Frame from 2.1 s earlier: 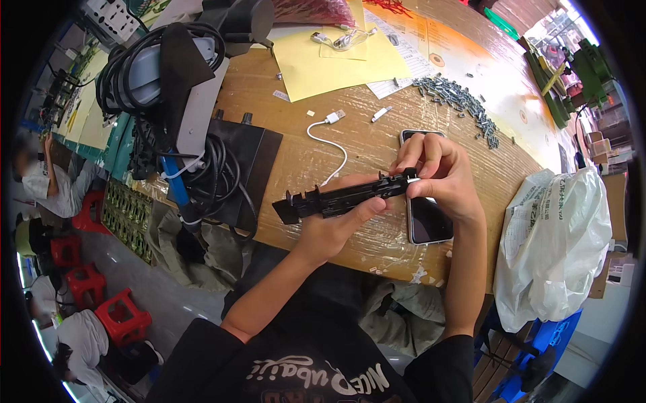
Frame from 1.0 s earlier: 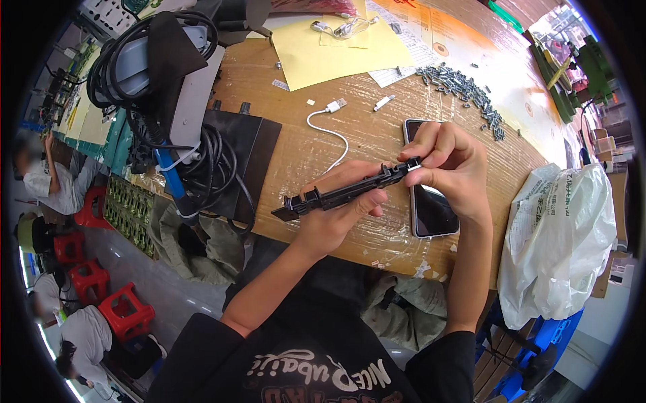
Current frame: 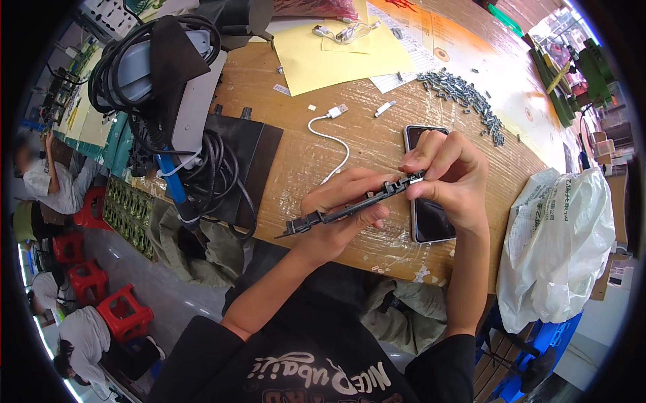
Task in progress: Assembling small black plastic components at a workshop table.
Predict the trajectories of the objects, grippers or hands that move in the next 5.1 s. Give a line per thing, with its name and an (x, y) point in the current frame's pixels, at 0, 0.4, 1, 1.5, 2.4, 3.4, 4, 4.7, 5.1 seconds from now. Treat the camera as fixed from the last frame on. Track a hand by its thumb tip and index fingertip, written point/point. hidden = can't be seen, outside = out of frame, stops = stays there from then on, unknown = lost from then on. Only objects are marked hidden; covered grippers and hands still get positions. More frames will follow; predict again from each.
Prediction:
black plastic toy car chassis: (353, 207) (351, 209) (364, 191) (372, 240) (262, 292) (238, 287) (236, 285) (235, 280) (233, 280)
left hand: (383, 210)/(388, 178) (381, 215)/(389, 180) (391, 205)/(394, 173) (389, 228)/(407, 216) (268, 274)/(261, 262) (234, 267)/(227, 258) (234, 266)/(225, 257) stops
right hand: (403, 193)/(432, 181) (405, 194)/(431, 180) (419, 165)/(425, 155) (419, 231)/(416, 210) (426, 163)/(408, 155) (437, 154)/(417, 143) stops

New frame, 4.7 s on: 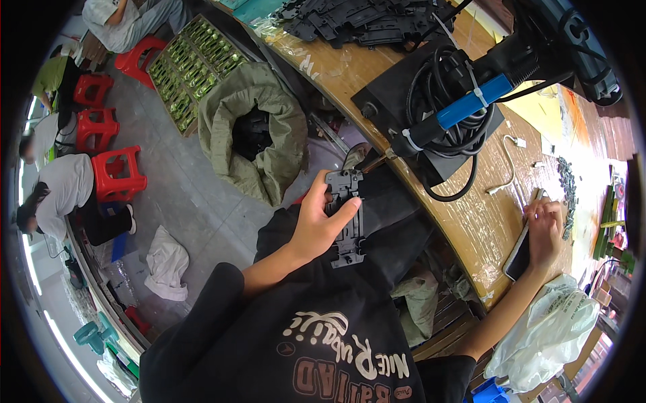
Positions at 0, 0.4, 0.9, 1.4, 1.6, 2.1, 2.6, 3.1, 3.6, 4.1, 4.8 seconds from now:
black plastic toy car chassis: (346, 219) (347, 219) (325, 215) (345, 219) (347, 219) (348, 222) (351, 215) (423, 278) (495, 237) (497, 228) (497, 318)
left hand: (358, 203)/(349, 186) (358, 199)/(350, 185) (331, 192)/(321, 182) (357, 200)/(344, 188) (359, 199)/(347, 188) (361, 201)/(348, 189) (359, 195)/(350, 177) (424, 291)/(435, 269) (506, 227)/(508, 205) (511, 218)/(506, 197) (514, 236)/(514, 219)
right hand: (555, 227)/(546, 208) (555, 227)/(546, 209) (556, 228)/(546, 209) (555, 227)/(545, 208) (555, 227)/(546, 207) (553, 232)/(545, 210) (556, 226)/(545, 207) (536, 219)/(530, 206) (532, 216)/(523, 202) (505, 235)/(510, 222) (491, 320)/(509, 313)

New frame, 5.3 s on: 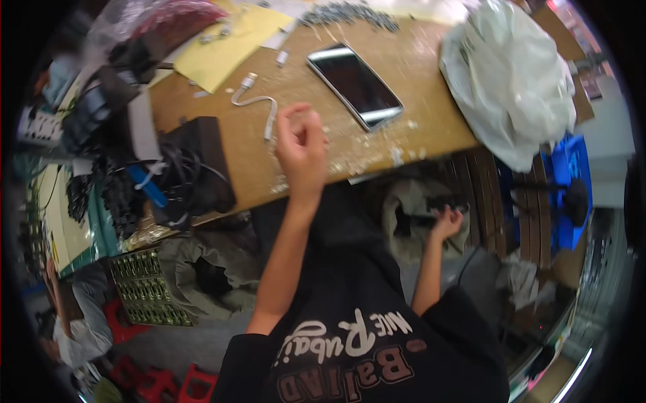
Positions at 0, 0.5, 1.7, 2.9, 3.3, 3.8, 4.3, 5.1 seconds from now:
black plastic toy car chassis: (436, 214) (400, 231) hidden hidden hidden hidden hidden hidden
black plastic toy car chassis: hidden hidden hidden (122, 193) (91, 247) (314, 108) (308, 110) (306, 110)
small silver metal clip: hidden hidden hidden hidden hidden (364, 26) (313, 45) (294, 55)
left hand: (312, 115)/(308, 109) (307, 117)/(302, 112) (310, 121)/(308, 115) (140, 199)/(109, 189) (120, 246)/(81, 232) (328, 117)/(317, 98) (325, 115)/(310, 105) (321, 114)/(307, 105)
right hand: (446, 207)/(453, 208) (393, 241)/(398, 241) (459, 205)/(459, 205) (373, 27)/(371, 23) (373, 27)/(374, 23) (373, 27)/(370, 20) (319, 41)/(308, 42) (304, 56)/(288, 53)

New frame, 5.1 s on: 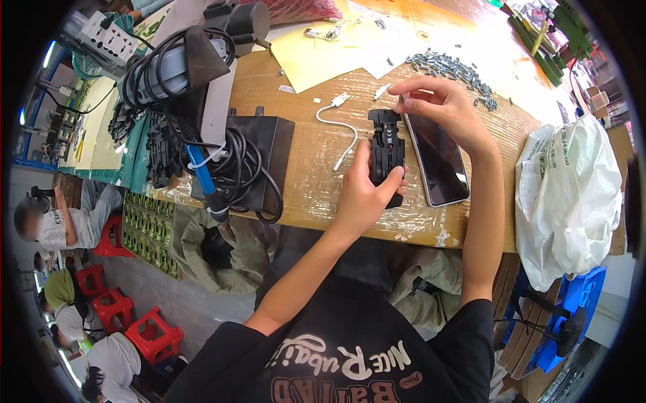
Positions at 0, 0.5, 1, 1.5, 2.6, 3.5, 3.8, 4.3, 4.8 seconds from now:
black plastic toy car chassis: (387, 157) (388, 157) (391, 150) (392, 156) (396, 162) (294, 297) (274, 278) (268, 277) (268, 276)
small silver metal clip: (401, 99) (395, 107) (393, 116) (401, 124) (403, 127) hidden hidden hidden hidden
left hand: (400, 168)/(390, 152) (401, 169)/(391, 152) (398, 172)/(397, 151) (395, 178)/(395, 154) (398, 180)/(399, 158) (284, 275)/(284, 272) (258, 258)/(256, 255) stops
right hand: (410, 105)/(396, 94) (404, 108)/(395, 86) (405, 106)/(399, 83) (411, 116)/(410, 98) (413, 119)/(407, 115) (302, 274)/(299, 266) (277, 280)/(281, 273) (269, 283)/(273, 275) (269, 282)/(274, 274)

